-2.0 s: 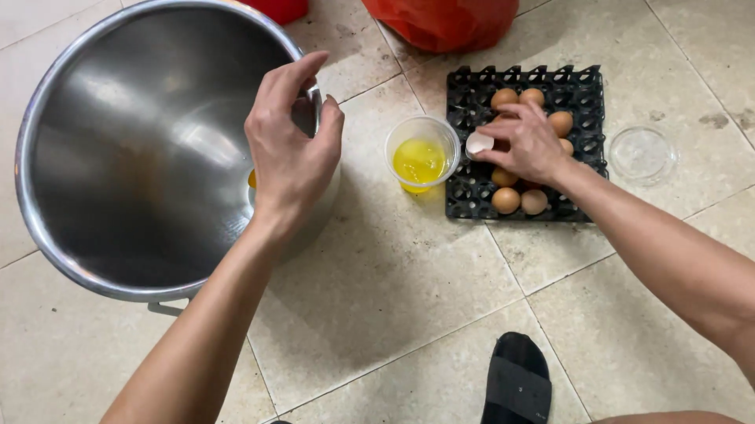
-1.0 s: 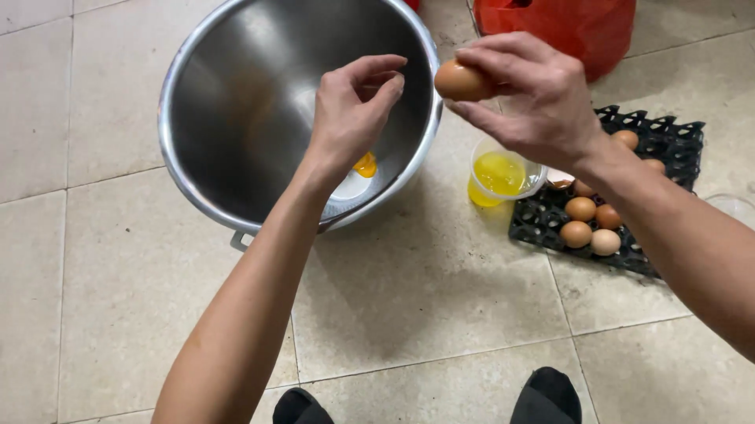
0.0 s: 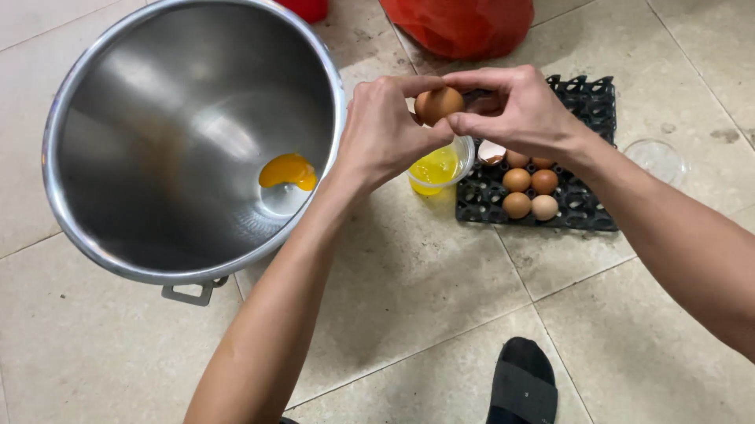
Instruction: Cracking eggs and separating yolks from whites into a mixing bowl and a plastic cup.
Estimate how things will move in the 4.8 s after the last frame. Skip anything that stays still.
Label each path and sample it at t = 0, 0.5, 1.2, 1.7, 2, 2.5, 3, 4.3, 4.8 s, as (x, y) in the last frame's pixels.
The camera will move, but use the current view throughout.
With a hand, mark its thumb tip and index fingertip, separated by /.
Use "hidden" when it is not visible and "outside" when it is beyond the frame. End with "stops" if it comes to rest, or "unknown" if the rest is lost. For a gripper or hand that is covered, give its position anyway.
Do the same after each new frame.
brown egg: (439, 106) (445, 124) (449, 125) (450, 124) (453, 118) (448, 118) (444, 120) (454, 113) (446, 117)
left hand: (452, 120)/(448, 74) (468, 144)/(443, 106) (431, 131)/(430, 101) (423, 133)/(412, 106) (413, 121)/(412, 107) (436, 138)/(424, 103) (428, 136)/(423, 105) (434, 141)/(425, 105) (436, 137)/(427, 97)
right hand: (455, 121)/(444, 80) (456, 133)/(440, 114) (472, 131)/(446, 118) (468, 130)/(453, 106) (471, 124)/(458, 97) (466, 123)/(454, 95) (457, 130)/(450, 95) (473, 119)/(463, 89) (455, 130)/(455, 93)

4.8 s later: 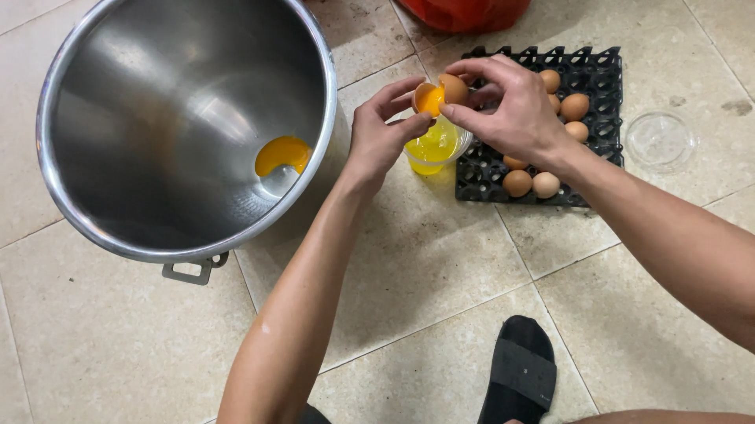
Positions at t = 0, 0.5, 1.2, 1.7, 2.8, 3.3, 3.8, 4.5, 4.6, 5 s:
brown egg: (440, 95) (462, 90) (458, 98) (440, 109) (495, 121) (493, 136) stops
brown egg: (549, 81) (549, 81) (549, 81) (549, 81) (549, 81) (559, 83) (338, 72) (401, 70) (429, 78) (454, 113)
left hand: (431, 117)/(423, 75) (416, 112)/(415, 76) (316, 42)/outside (273, 148)/(277, 134) (404, 67)/(415, 12) (304, 51)/(302, 6) (306, 62)/(307, 44) (416, 85)/(408, 36) (444, 87)/(426, 40) (458, 121)/(455, 84)
right hand: (450, 108)/(450, 69) (463, 108)/(462, 70) (472, 106)/(461, 82) (460, 110)/(452, 87) (496, 125)/(504, 92) (538, 91)/(559, 76) (362, 86)/(354, 32) (438, 71)/(421, 34) (459, 84)/(444, 44) (466, 116)/(453, 92)

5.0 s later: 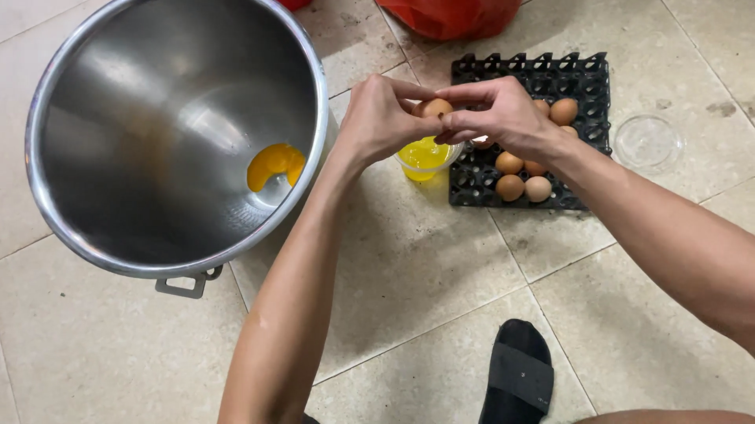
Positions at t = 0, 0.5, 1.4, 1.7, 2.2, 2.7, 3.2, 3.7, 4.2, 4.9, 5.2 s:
brown egg: (435, 112) (435, 119) (435, 114) (432, 114) (427, 118) (422, 125) (431, 106) (425, 116) (423, 116) (423, 109) (424, 107)
left hand: (441, 121)/(437, 86) (441, 127)/(433, 106) (411, 125)/(414, 98) (402, 122)/(407, 96) (412, 136)/(406, 102) (416, 142)/(415, 103) (405, 132)/(408, 100) (404, 129)/(405, 96) (415, 135)/(412, 96) (412, 128)/(406, 89) (410, 126)/(406, 89)
right hand: (449, 116)/(436, 95) (450, 122)/(436, 106) (461, 111)/(439, 100) (462, 109)/(442, 101) (459, 105)/(440, 102) (428, 107)/(427, 113) (439, 102)/(442, 86) (449, 104)/(435, 96) (444, 110)/(433, 101) (443, 102)/(432, 89) (426, 106)/(429, 90)

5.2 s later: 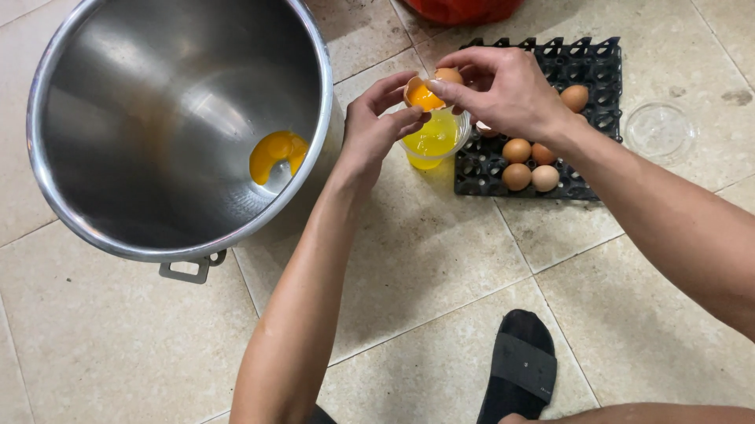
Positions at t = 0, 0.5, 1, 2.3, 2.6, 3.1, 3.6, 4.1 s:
brown egg: (434, 90) (441, 81) (431, 91) (450, 77) (445, 84) (433, 84) (451, 78) (439, 82)
left hand: (419, 110)/(415, 70) (410, 110)/(411, 74) (426, 108)/(416, 70) (415, 103)/(414, 68) (413, 97)/(415, 64) (428, 96)/(420, 60) (420, 108)/(418, 70) (422, 104)/(420, 65)
right hand: (437, 88)/(439, 71) (441, 88)/(448, 54) (451, 81)/(438, 73) (451, 78)/(459, 47) (453, 88)/(456, 52) (460, 73)/(447, 65) (477, 57)/(462, 54) (443, 77)/(447, 61)

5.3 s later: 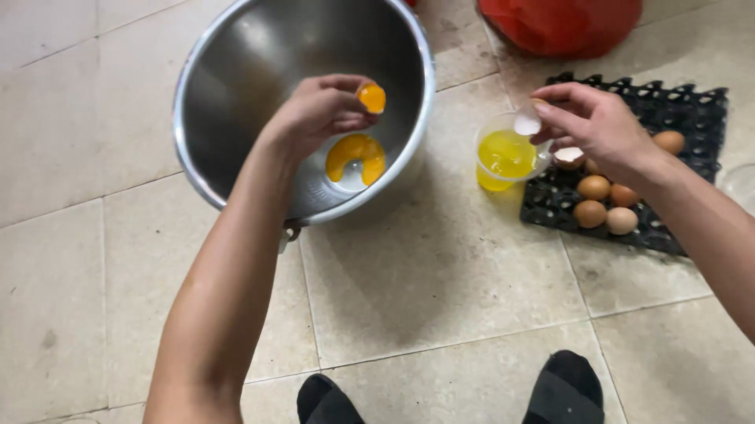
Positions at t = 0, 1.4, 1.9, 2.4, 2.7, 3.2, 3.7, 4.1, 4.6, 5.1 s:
brown egg: (527, 121) (593, 150) (566, 79) (566, 140) (570, 150) stops
darker brown egg: hidden hidden hidden hidden (595, 134) (557, 63) (422, 49) (446, 55) (528, 78) (530, 116)
left hand: (363, 93)/(373, 74) (498, 106)/(537, 70) (534, 128)/(532, 72) (531, 122)/(526, 83) (522, 83)/(530, 37) (399, 49)/(398, 22) (383, 72)/(385, 48) (438, 88)/(445, 15) (535, 99)/(540, 43) (553, 136)/(532, 109)
right hand: (541, 107)/(532, 99) (549, 160)/(523, 120) (549, 103)/(559, 68) (563, 149)/(568, 122) (583, 133)/(599, 121) (560, 64)/(552, 48) (424, 86)/(416, 38) (471, 46)/(453, 22) (541, 101)/(537, 52) (539, 128)/(520, 109)

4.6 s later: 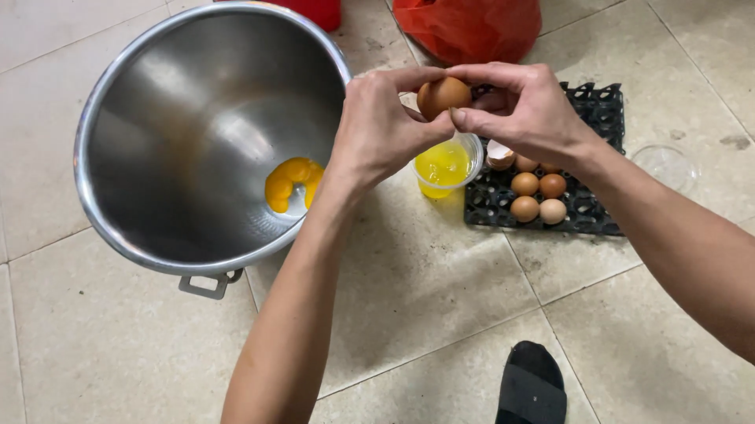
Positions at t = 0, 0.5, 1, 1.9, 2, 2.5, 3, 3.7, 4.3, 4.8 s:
darker brown egg: (444, 99) (455, 131) (452, 138) (456, 131) (456, 131) (451, 131) (451, 127) (448, 126) (458, 122) (458, 121)
left hand: (451, 118)/(448, 68) (477, 147)/(456, 124) (447, 115)/(443, 105) (420, 110)/(428, 110) (418, 116)/(420, 116) (442, 154)/(433, 120) (435, 148)/(429, 118) (439, 143)/(426, 113) (430, 152)/(424, 150) (423, 141)/(426, 129)
right hand: (458, 119)/(449, 75) (465, 140)/(448, 124) (472, 144)/(453, 123) (470, 142)/(464, 114) (471, 140)/(465, 110) (462, 139)/(456, 111) (461, 134)/(456, 103) (463, 133)/(458, 104) (470, 126)/(463, 98) (470, 126)/(464, 100)

